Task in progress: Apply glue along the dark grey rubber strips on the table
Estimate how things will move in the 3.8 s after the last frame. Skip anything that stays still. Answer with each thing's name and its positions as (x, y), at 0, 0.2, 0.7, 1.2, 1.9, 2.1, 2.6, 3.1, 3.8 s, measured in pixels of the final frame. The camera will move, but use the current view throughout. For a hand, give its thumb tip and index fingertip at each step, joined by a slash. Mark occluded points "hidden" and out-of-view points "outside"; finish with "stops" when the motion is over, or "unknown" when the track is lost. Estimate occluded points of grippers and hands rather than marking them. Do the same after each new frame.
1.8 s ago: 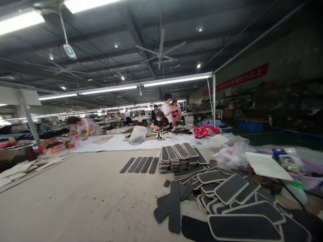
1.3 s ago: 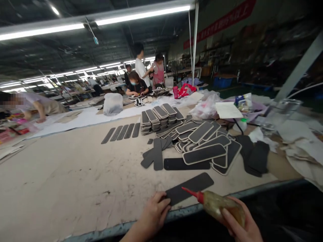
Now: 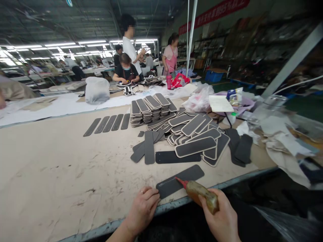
glue bottle with red nozzle: (200, 194) (211, 190) (222, 189) (186, 200) (207, 203) (222, 197) (199, 202) (210, 198) (225, 185)
right hand: (203, 196)/(208, 192) (213, 191)/(219, 188) (225, 190)/(233, 187) (189, 201)/(193, 194) (210, 204)/(215, 198) (225, 198)/(232, 195) (204, 203)/(207, 197) (215, 198)/(220, 194) (227, 186)/(234, 184)

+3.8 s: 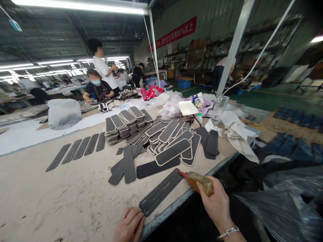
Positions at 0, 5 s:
glue bottle with red nozzle: (198, 183) (212, 198)
dark grey rubber strip: (161, 192) (36, 169)
left hand: (141, 218)/(146, 214) (139, 187)/(142, 188)
right hand: (200, 183)/(206, 179) (217, 201)/(215, 196)

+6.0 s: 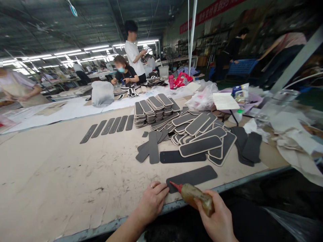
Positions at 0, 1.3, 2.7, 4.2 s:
glue bottle with red nozzle: (195, 198) (231, 193) (244, 202) (249, 193)
left hand: (164, 195)/(171, 189) (164, 195)/(171, 191) (164, 195)/(172, 193) (170, 191)/(174, 192)
right hand: (199, 199)/(202, 194) (233, 195)/(242, 192) (245, 203)/(254, 202) (252, 193)/(259, 192)

